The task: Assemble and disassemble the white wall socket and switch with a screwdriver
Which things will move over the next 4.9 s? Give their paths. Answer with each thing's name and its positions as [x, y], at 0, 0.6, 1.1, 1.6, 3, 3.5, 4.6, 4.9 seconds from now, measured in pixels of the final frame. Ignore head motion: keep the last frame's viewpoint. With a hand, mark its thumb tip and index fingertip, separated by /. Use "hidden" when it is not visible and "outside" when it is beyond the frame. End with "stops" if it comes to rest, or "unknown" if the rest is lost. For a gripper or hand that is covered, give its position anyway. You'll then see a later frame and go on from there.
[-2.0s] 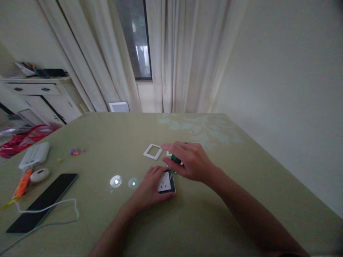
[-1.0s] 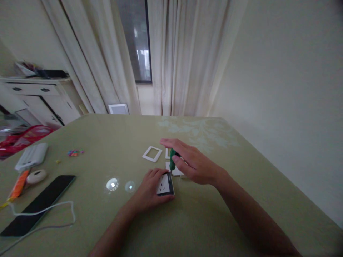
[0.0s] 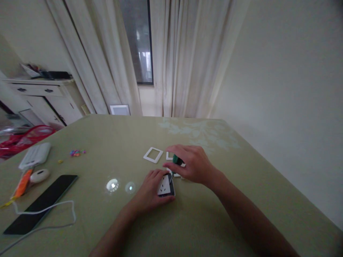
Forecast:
right hand: [168, 160]/[163, 149] [166, 163]/[164, 150] [166, 164]/[162, 151] [169, 161]/[159, 151] [176, 166]/[159, 150] [172, 165]/[160, 148] [174, 163]/[160, 151] [171, 165]/[165, 153]

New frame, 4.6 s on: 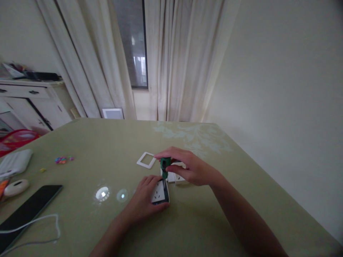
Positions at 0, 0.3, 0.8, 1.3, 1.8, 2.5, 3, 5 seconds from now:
green-handled screwdriver: [165, 173] [166, 173] [165, 175] [178, 172] [224, 195] [218, 190] [217, 191] hidden
white wall socket: [160, 192] [160, 192] [160, 191] [162, 192] [159, 198] [159, 198] [163, 195] [209, 160]
white square cover frame: [147, 160] [147, 160] [147, 160] [147, 160] [151, 164] [158, 180] [164, 197] [209, 158]
left hand: [166, 202]/[164, 179] [166, 202]/[164, 178] [165, 203]/[164, 179] [168, 208]/[166, 180] [153, 168]/[153, 157] [159, 186]/[154, 171] [172, 209]/[166, 185] [213, 165]/[208, 152]
right hand: [167, 169]/[154, 157] [164, 171]/[159, 159] [162, 171]/[157, 160] [176, 165]/[183, 156] [225, 206]/[227, 200] [219, 198]/[221, 194] [218, 199]/[220, 195] unknown

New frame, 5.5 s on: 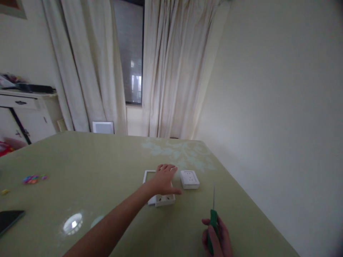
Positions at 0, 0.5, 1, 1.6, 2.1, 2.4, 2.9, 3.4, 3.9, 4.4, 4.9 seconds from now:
green-handled screwdriver: [214, 215] [211, 216] [171, 180] [168, 173] [169, 217] [161, 228] [162, 229] [162, 226] [162, 228] [160, 231] [160, 233]
white mounting box: [165, 198] [167, 201] [143, 237] [139, 236] [144, 232] [140, 243] [144, 240] [145, 238] [147, 237] [147, 238] [147, 240]
dark switch module: [164, 176] [164, 176] [165, 176] [166, 173] [161, 206] [152, 220] [152, 223] [150, 220] [151, 221] [148, 223] [148, 224]
left hand: [182, 196]/[179, 170] [165, 216]/[168, 196] outside/[153, 214] outside/[151, 205] [150, 255]/[150, 192] outside/[150, 204] [141, 251]/[149, 207] [142, 247]/[148, 208] [134, 255]/[146, 208] [160, 174]/[158, 170] [154, 173]/[152, 172]
right hand: [211, 223]/[212, 216] [207, 222]/[210, 217] [166, 182]/[167, 172] [167, 178]/[167, 171] [160, 225]/[158, 198] [154, 247]/[152, 208] [150, 251]/[151, 208] [151, 249]/[152, 206] [153, 246]/[153, 205] [149, 253]/[151, 206] [149, 253]/[151, 206]

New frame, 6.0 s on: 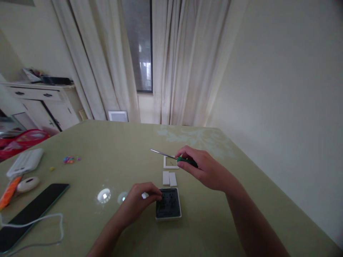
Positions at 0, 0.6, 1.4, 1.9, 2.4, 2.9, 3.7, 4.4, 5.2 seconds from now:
green-handled screwdriver: [178, 159] [182, 157] [176, 172] [168, 176] [167, 176] [167, 176] [166, 176] [164, 183] [166, 176]
white mounting box: [168, 215] [168, 215] [169, 214] [168, 213] [168, 213] [169, 211] [171, 211] [173, 210] [178, 209]
left hand: [159, 195]/[160, 198] [159, 200]/[159, 205] [162, 222]/[168, 193] [161, 218]/[165, 189] [162, 218]/[168, 191] [163, 217]/[168, 193] [163, 217]/[167, 187] [164, 217]/[169, 195] [174, 213]/[172, 186]
right hand: [178, 164]/[177, 161] [183, 160]/[185, 147] [167, 164]/[169, 155] [159, 169]/[160, 160] [158, 170]/[160, 160] [160, 170]/[159, 161] [163, 176]/[157, 162] [162, 180]/[151, 172] [160, 176]/[155, 163]

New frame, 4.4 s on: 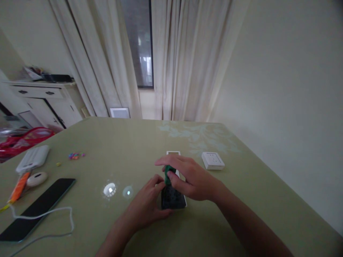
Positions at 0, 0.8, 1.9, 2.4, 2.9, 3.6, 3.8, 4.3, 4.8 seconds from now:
green-handled screwdriver: [168, 178] [170, 172] [172, 171] [173, 173] [174, 173] [173, 174] [172, 174] [169, 173] [172, 172]
left hand: [168, 211]/[172, 190] [179, 207]/[176, 181] [173, 207]/[172, 182] [176, 207]/[172, 183] [177, 207]/[169, 183] [177, 207]/[168, 185] [176, 208]/[168, 184] [176, 206]/[173, 186] [176, 205]/[173, 183]
right hand: [166, 176]/[155, 168] [164, 172]/[159, 159] [162, 171]/[161, 154] [164, 169]/[161, 160] [165, 168]/[162, 159] [164, 169]/[161, 159] [162, 170]/[160, 162] [166, 173]/[156, 159] [162, 177]/[161, 161]

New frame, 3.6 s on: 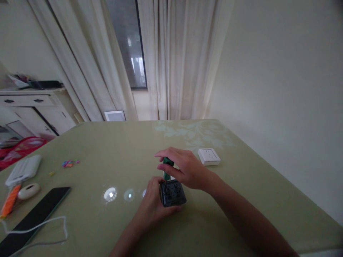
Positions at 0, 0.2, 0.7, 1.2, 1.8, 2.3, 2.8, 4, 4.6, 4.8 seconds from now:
right hand: [158, 168]/[155, 159] [156, 170]/[154, 162] [160, 172]/[149, 159] [156, 176]/[155, 160] [157, 176]/[156, 163] [158, 170]/[157, 161] [161, 168]/[152, 162] [161, 169]/[154, 159] [160, 167]/[162, 165] [163, 168]/[150, 163]

